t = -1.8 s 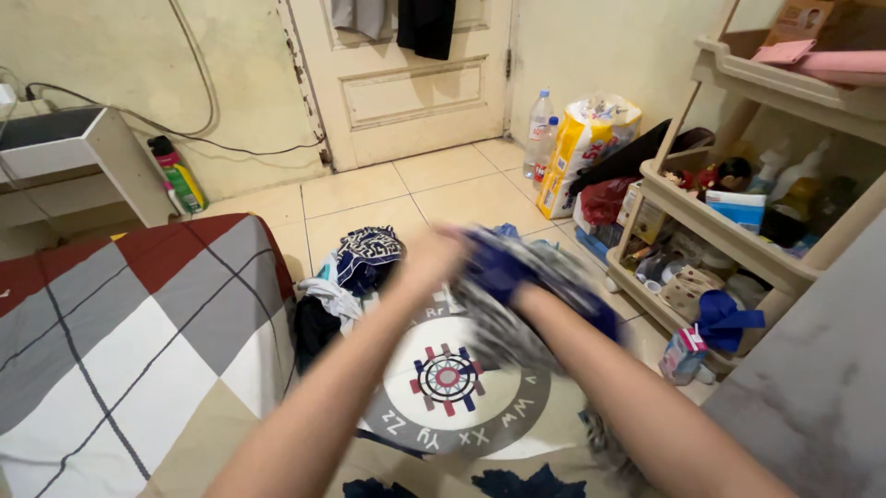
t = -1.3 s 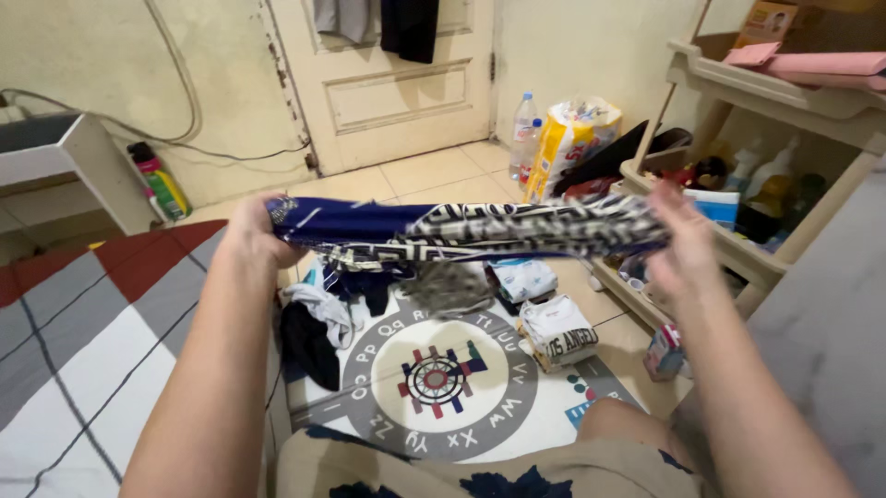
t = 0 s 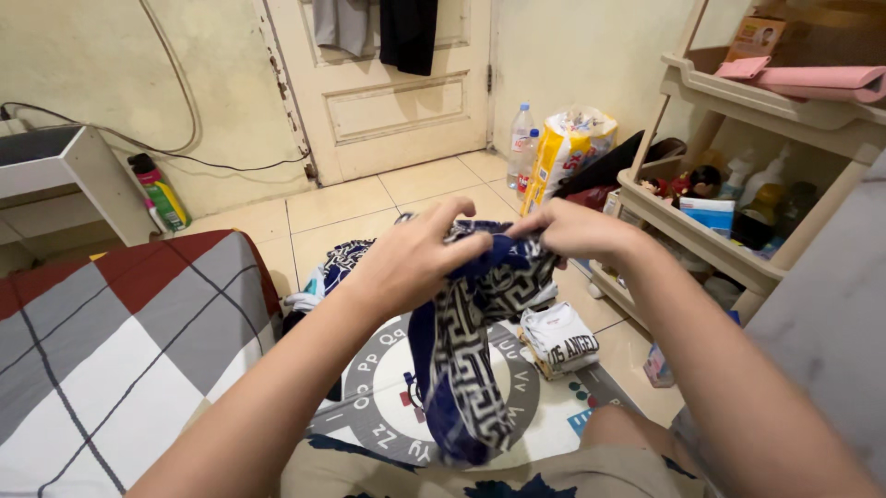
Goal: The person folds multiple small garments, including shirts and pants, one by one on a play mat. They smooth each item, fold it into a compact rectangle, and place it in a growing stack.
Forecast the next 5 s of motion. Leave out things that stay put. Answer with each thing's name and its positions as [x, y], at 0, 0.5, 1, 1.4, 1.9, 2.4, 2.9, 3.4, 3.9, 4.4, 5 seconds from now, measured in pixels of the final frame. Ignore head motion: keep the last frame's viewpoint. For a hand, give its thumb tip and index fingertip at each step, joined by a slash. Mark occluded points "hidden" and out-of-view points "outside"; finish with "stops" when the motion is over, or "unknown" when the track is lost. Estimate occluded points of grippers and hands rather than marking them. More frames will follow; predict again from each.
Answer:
navy patterned pants: [468, 325] [454, 307] [472, 183] [444, 249] [478, 249] [484, 271] [496, 263] [512, 301] [473, 248] [422, 309] [440, 419]
left hand: [451, 262]/[482, 237] [471, 264]/[475, 246] [408, 204]/[406, 161] [375, 211]/[358, 172] [397, 126]/[366, 113] [414, 124]/[432, 121] [491, 121]/[476, 122] [509, 178]/[484, 135] [460, 92]/[437, 83] [310, 231]/[290, 239] [421, 393]/[408, 369]
right hand: [552, 249]/[510, 250] [538, 245]/[511, 238] [603, 175]/[573, 166] [567, 188]/[528, 174] [568, 117]/[587, 123] [520, 131]/[533, 122] [492, 109]/[480, 97] [489, 176]/[489, 163] [500, 305]/[496, 267] [528, 354]/[516, 338] [452, 402]/[447, 375]

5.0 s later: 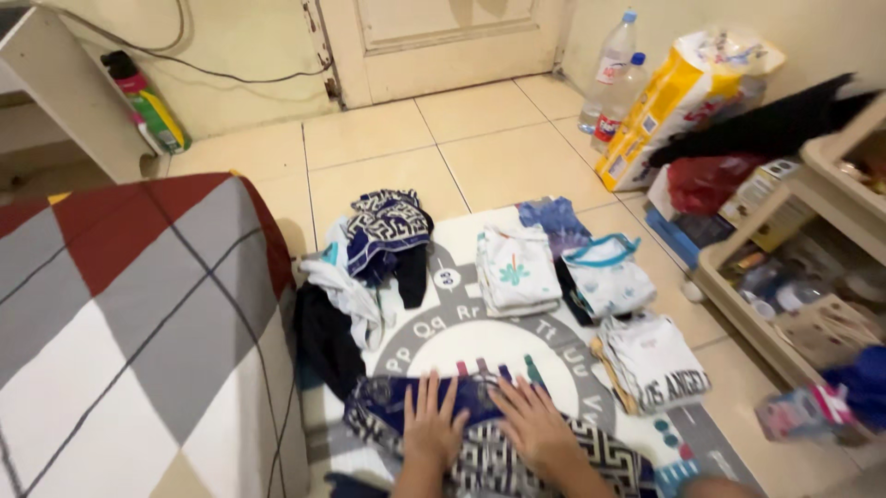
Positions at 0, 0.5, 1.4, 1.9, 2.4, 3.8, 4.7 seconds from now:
navy patterned pants: [485, 432] [446, 424] outside stops
navy patterned shirt: [383, 231] [383, 231] [464, 132] [544, 306] [585, 369] [543, 402] [513, 420]
left hand: [465, 401]/[449, 366] [374, 274]/[367, 252] outside [517, 261]/[519, 233] [648, 270]/[651, 253] [498, 319]/[473, 324] [483, 377]/[457, 313]
right hand: [505, 423]/[500, 385] [512, 439]/[511, 398] [564, 84]/[569, 52] [793, 100]/[730, 116] [809, 299]/[733, 290] [598, 404]/[573, 357] [578, 375]/[583, 363]

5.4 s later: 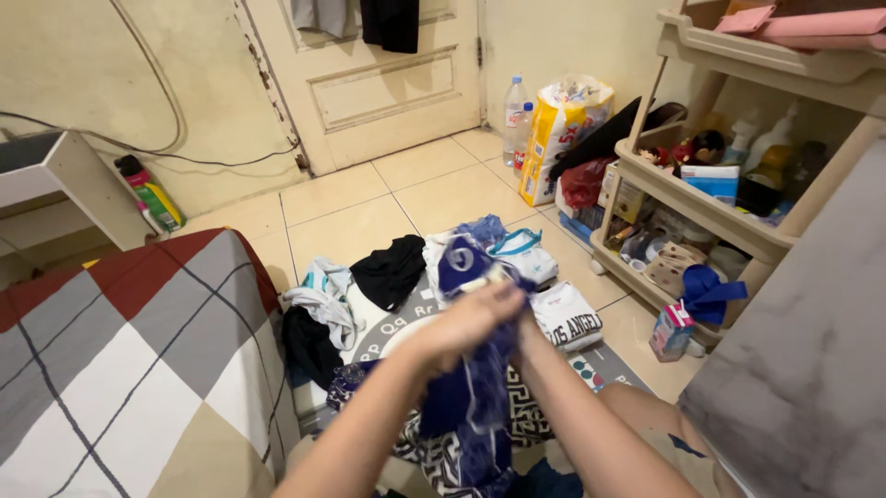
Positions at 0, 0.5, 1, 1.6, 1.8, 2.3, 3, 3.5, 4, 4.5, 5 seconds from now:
navy patterned shirt: [473, 367] [456, 351] [438, 362] [424, 292] [435, 287] [434, 328] [416, 269] [432, 258] [451, 365] [452, 383] [443, 381]
left hand: [519, 296]/[511, 286] [391, 251]/[408, 269] [435, 272]/[433, 246] [399, 173]/[390, 170] [359, 172]/[355, 168] [343, 246]/[359, 233] [263, 217]/[241, 206] [261, 174]/[252, 152] [356, 397]/[360, 391] [380, 341]/[378, 339] [392, 359]/[396, 351]
right hand: [499, 277]/[475, 274] [465, 277]/[453, 275] [443, 231]/[440, 229] [490, 314]/[488, 301] [542, 251]/[536, 235] [509, 250]/[498, 227] [578, 174]/[570, 159] [570, 147]/[559, 131] [521, 436]/[532, 440] [500, 325]/[501, 325] [493, 342]/[489, 332]

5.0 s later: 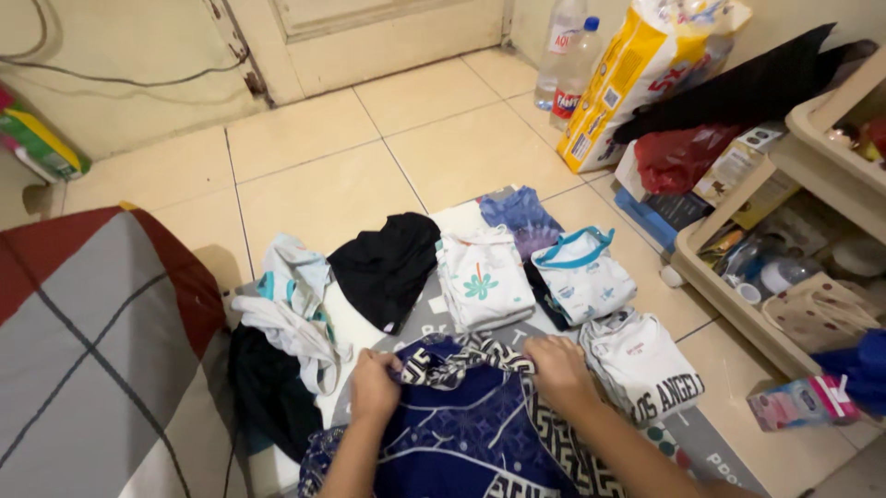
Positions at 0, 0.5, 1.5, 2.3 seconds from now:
navy patterned shirt: [464, 422] [455, 455] [458, 474] [476, 489]
left hand: [392, 379]/[397, 368] [403, 402]/[407, 401] [401, 376]/[419, 377] [404, 393]/[435, 396]
right hand: [535, 373]/[530, 359] [483, 397]/[505, 368] [481, 450]/[482, 426] [427, 400]/[424, 392]

